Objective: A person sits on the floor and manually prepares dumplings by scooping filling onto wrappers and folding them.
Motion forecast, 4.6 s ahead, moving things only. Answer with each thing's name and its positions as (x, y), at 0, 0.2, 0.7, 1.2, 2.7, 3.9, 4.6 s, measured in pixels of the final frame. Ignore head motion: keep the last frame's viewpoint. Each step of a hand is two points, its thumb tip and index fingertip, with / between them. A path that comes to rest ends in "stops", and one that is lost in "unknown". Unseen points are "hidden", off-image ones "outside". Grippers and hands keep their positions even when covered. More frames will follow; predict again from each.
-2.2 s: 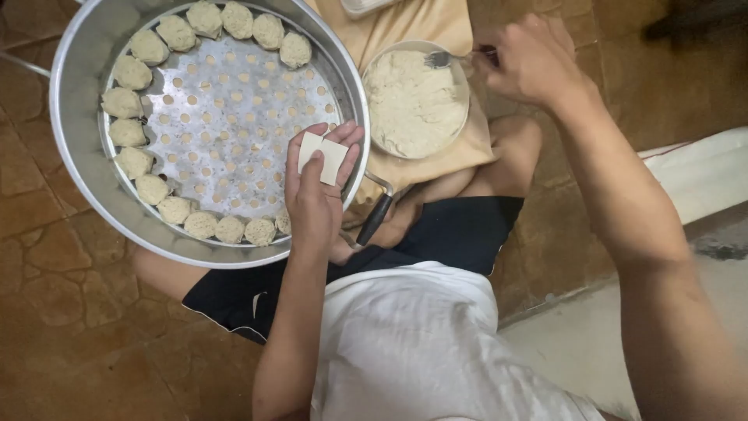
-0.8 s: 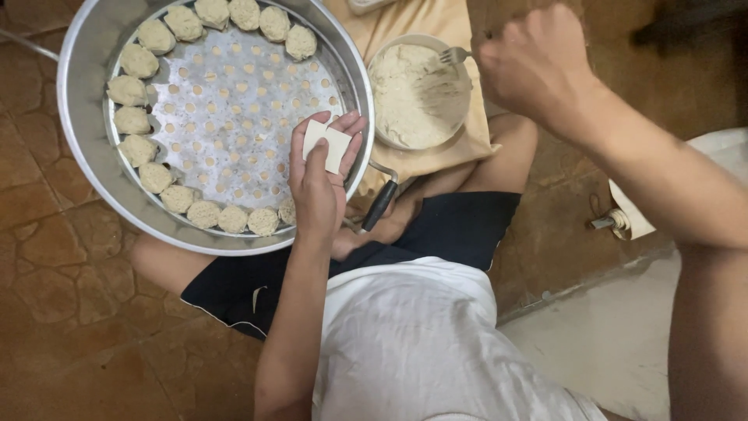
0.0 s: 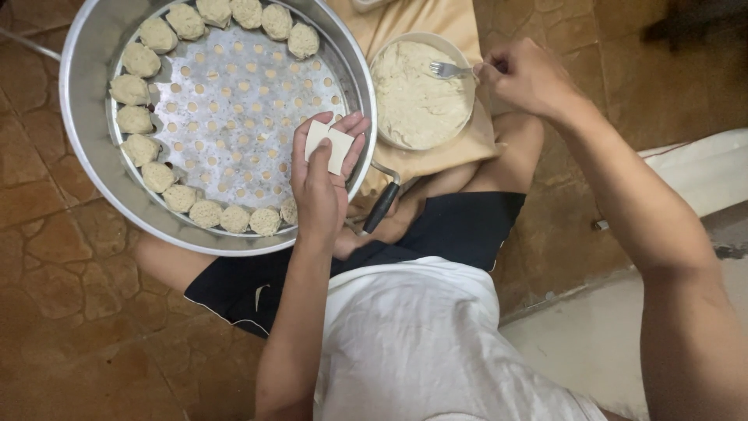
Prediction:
metal fork: (463, 71) (462, 71) (452, 62) (451, 65) (473, 52) (387, 140) (399, 146)
square white dumpling wrapper: (328, 147) (329, 145) (329, 146) (330, 145) (328, 145) (352, 175) (359, 177)
left hand: (329, 146)/(331, 116) (329, 145)/(331, 115) (330, 144)/(332, 114) (331, 143)/(332, 114) (328, 144)/(332, 115) (325, 157)/(366, 134) (330, 159)/(368, 145)
right hand: (488, 73)/(497, 82) (485, 74)/(488, 81) (481, 64)/(490, 65) (474, 64)/(481, 73) (485, 55)/(481, 68) (415, 133)/(411, 132) (426, 135)/(418, 130)

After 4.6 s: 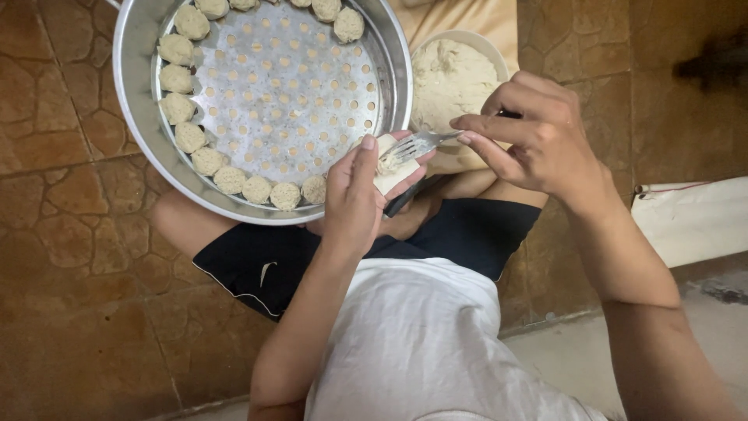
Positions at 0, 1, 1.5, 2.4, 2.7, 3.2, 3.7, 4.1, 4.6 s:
metal fork: (437, 138) (453, 147) (458, 146) (477, 153) (479, 150) (479, 146) (476, 145) (473, 143) (461, 146)
square white dumpling wrapper: (393, 164) (399, 170) (402, 170) (408, 160) (408, 160) (407, 159) (407, 157) (404, 159) (395, 159)
left hand: (369, 141)/(405, 133) (379, 162)/(407, 145) (390, 162)/(414, 161) (394, 165)/(414, 150) (390, 187)/(405, 143) (398, 154)/(419, 134) (388, 156)/(415, 130) (389, 153)/(417, 143) (381, 151)/(412, 137)
right hand: (467, 130)/(459, 123) (480, 133)/(481, 125) (484, 130)/(487, 122) (531, 122)/(504, 124) (526, 127)/(502, 121) (510, 130)/(506, 115) (513, 138)/(515, 138) (510, 137)/(510, 139) (500, 158)/(487, 135)

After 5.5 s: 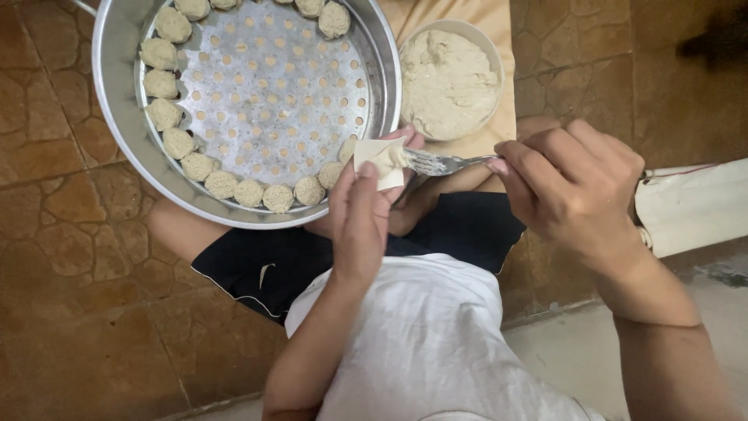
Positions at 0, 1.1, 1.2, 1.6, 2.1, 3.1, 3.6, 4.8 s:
metal fork: (460, 163) (482, 154) (482, 154) (471, 149) (462, 154) (471, 169) (474, 175) (486, 153)
square white dumpling wrapper: (380, 163) (401, 169) (399, 170) (399, 169) (390, 163) (397, 163) (397, 169) (412, 164)
left hand: (373, 167)/(396, 130) (390, 169)/(413, 158) (394, 168)/(412, 154) (389, 169)/(412, 147) (378, 164)/(399, 135) (388, 158)/(411, 133) (389, 176)/(399, 133) (405, 153)/(425, 138)
right hand: (497, 142)/(505, 146) (526, 127)/(505, 126) (531, 129)/(504, 127) (520, 144)/(510, 146) (494, 177)/(486, 146) (514, 153)/(523, 158) (514, 164)/(513, 162) (551, 152)/(528, 147)

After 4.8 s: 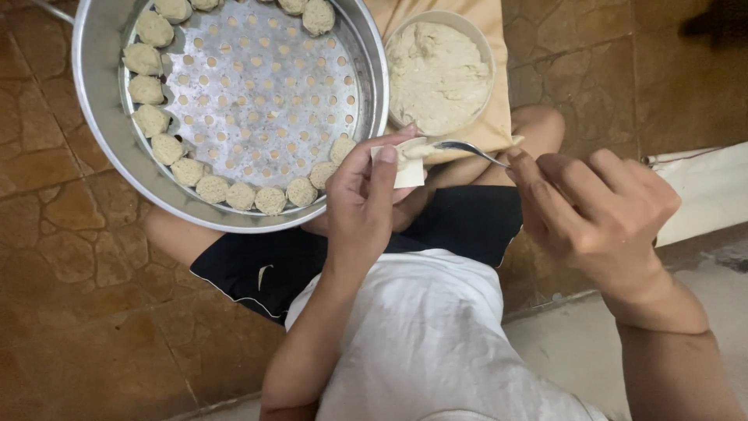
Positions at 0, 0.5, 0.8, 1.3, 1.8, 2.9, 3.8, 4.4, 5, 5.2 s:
metal fork: (475, 150) (467, 165) (475, 167) (462, 182) (465, 179) (478, 178) (466, 165) (474, 180) (467, 181) (472, 185)
left hand: (391, 154)/(412, 137) (369, 152)/(386, 145) (371, 157)/(389, 141) (374, 158)/(382, 130) (385, 161)/(398, 153) (389, 168)/(417, 148) (393, 159)/(421, 135) (379, 164)/(405, 138) (394, 161)/(418, 138) (393, 161)/(417, 146)
right hand: (540, 147)/(516, 143) (514, 185)/(496, 160) (519, 184)/(501, 159) (525, 184)/(493, 166) (532, 184)/(504, 165) (537, 179)/(500, 164) (529, 204)/(494, 172) (531, 204)/(494, 177) (539, 186)/(509, 167) (537, 178)/(507, 171)

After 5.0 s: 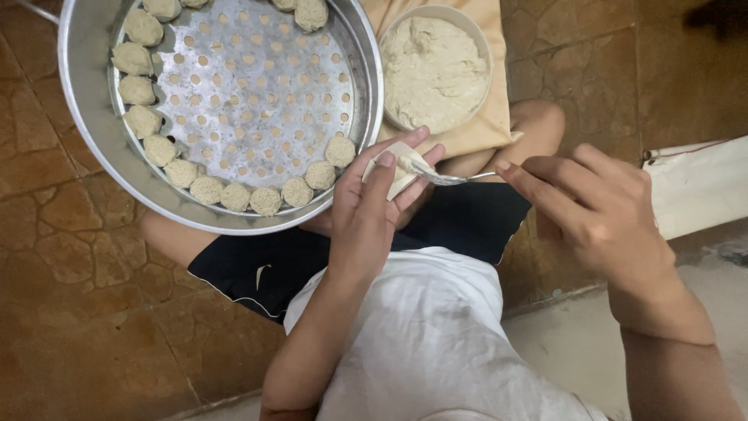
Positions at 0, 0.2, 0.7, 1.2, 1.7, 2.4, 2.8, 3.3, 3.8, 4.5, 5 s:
metal fork: (463, 179) (468, 183) (481, 169) (478, 162) (497, 167) (493, 30) (450, 33) (457, 44) (461, 52) (486, 48) (479, 39)
square white dumpling wrapper: (395, 170) (395, 172) (392, 174) (392, 169) (367, 156) (345, 137) (345, 146) (344, 144) stops
left hand: (388, 159)/(413, 135) (387, 160)/(412, 143) (380, 167)/(393, 139) (372, 154)/(409, 133) (345, 147)/(376, 118) (330, 127)/(357, 106) (332, 137)/(358, 118) (331, 134)/(357, 115) (332, 131)/(356, 112) stops
right hand: (536, 183)/(505, 164) (534, 175)/(504, 168) (545, 181)/(508, 169) (543, 174)/(525, 164) (573, 175)/(555, 170) (526, 30)/(543, 46) (492, 36)/(490, 31) (486, 31)/(500, 23) (494, 45)/(503, 39) (516, 45)/(522, 42) (506, 40)/(525, 50)

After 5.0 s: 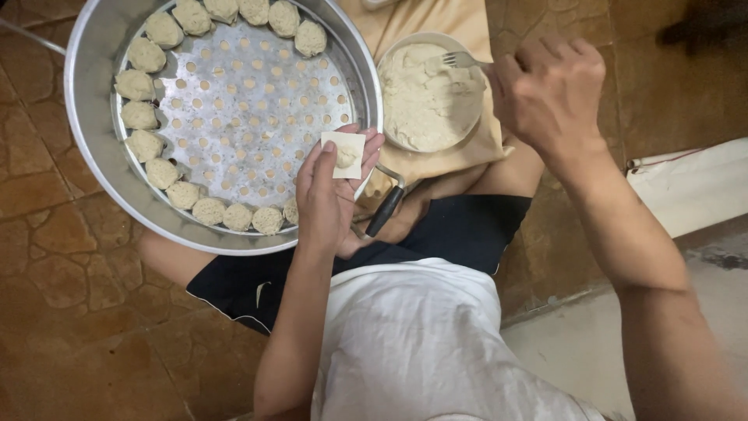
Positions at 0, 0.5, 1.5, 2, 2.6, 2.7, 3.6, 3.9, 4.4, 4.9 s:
metal fork: (470, 61) (449, 72) (472, 77) (492, 61) (459, 72) (455, 73) (451, 83) (461, 79) (476, 68) (412, 129)
square white dumpling wrapper: (342, 156) (343, 156) (341, 153) (341, 152) (342, 154) (343, 154) (344, 153) (343, 152) (346, 151) (357, 161)
right hand: (494, 61)/(513, 70) (478, 60)/(488, 58) (500, 76)/(514, 80) (522, 59)/(533, 60) (483, 63)/(504, 67) (483, 68)/(496, 70) (474, 80)/(484, 78) (486, 80)/(496, 79) (510, 80)/(514, 78) (445, 130)/(439, 126)

